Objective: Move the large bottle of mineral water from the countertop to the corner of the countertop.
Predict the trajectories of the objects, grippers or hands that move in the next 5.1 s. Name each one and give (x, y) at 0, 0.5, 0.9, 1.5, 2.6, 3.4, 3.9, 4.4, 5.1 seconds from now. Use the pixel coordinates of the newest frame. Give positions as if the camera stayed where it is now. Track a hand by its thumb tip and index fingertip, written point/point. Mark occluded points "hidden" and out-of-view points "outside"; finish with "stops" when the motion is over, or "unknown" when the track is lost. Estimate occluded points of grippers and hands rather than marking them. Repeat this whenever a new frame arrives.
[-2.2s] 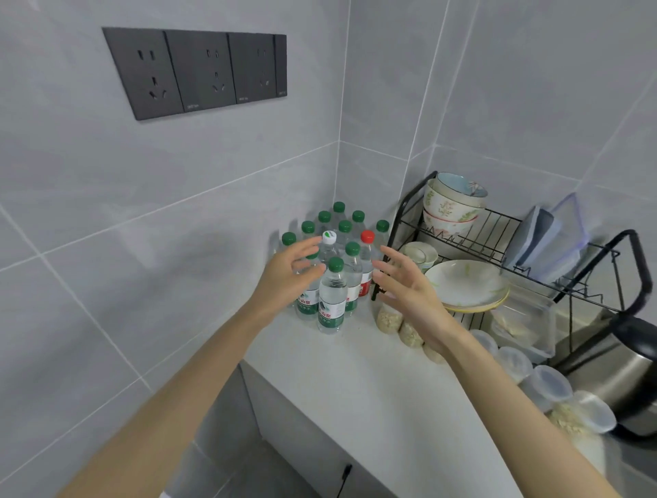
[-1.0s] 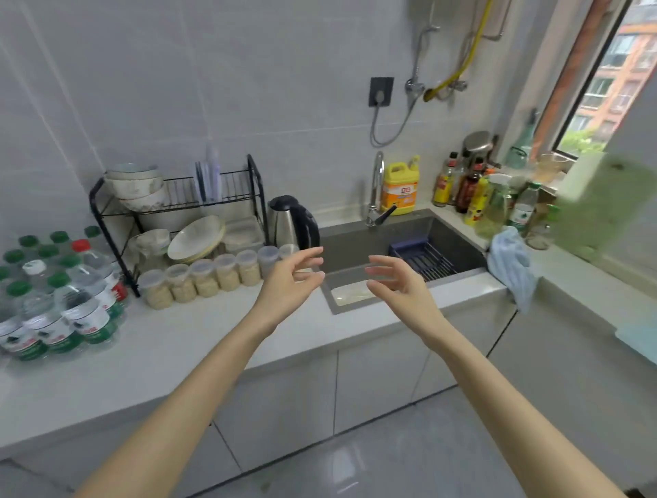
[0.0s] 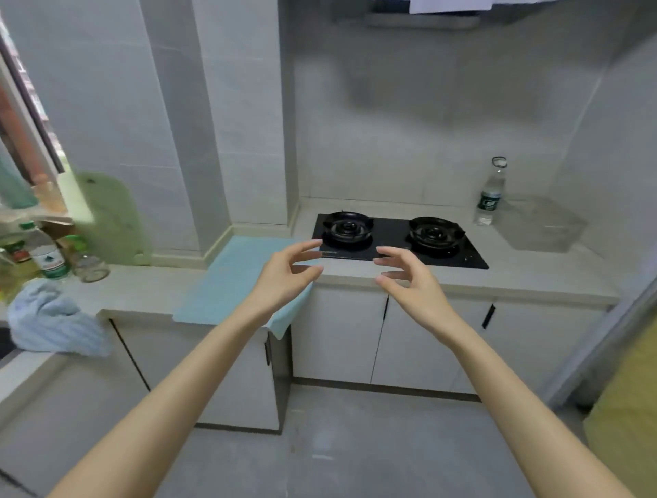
large water bottle with green handle: (491, 194) (491, 194) (491, 194) (491, 194) (491, 194) (492, 191) (488, 195) (486, 195) (477, 168)
left hand: (320, 264)/(323, 237) (443, 209)/(448, 193) (489, 182)/(493, 169) (527, 167)/(527, 156) (502, 165)/(498, 157) (485, 200)/(477, 190) (495, 210)/(481, 200) (496, 208)/(482, 200) (497, 186)/(475, 179)
right hand: (377, 275)/(376, 248) (481, 225)/(483, 206) (521, 194)/(525, 178) (556, 176)/(556, 164) (520, 172)/(523, 163) (493, 186)/(498, 175) (493, 187)/(499, 175) (491, 186)/(499, 174) (491, 159)/(494, 144)

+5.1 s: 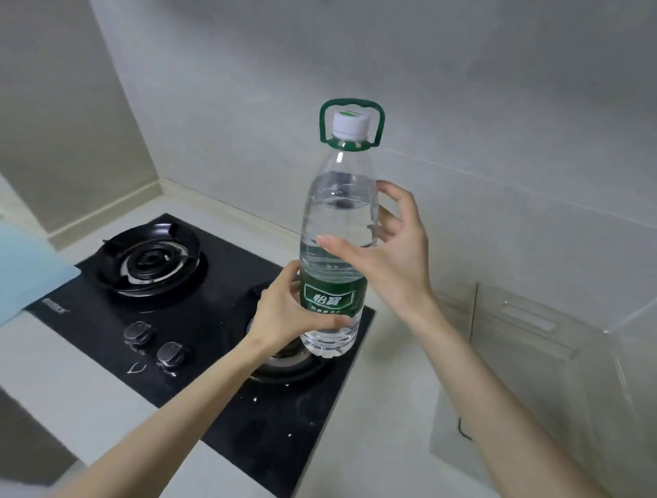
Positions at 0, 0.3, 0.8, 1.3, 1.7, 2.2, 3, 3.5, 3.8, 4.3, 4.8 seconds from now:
large water bottle with green handle: (340, 241) (152, 227) outside hidden hidden hidden hidden hidden hidden hidden hidden
left hand: (351, 323)/(323, 269) (189, 333)/(157, 261) outside unknown
right hand: (317, 243)/(368, 186) (80, 236)/(150, 137) unknown

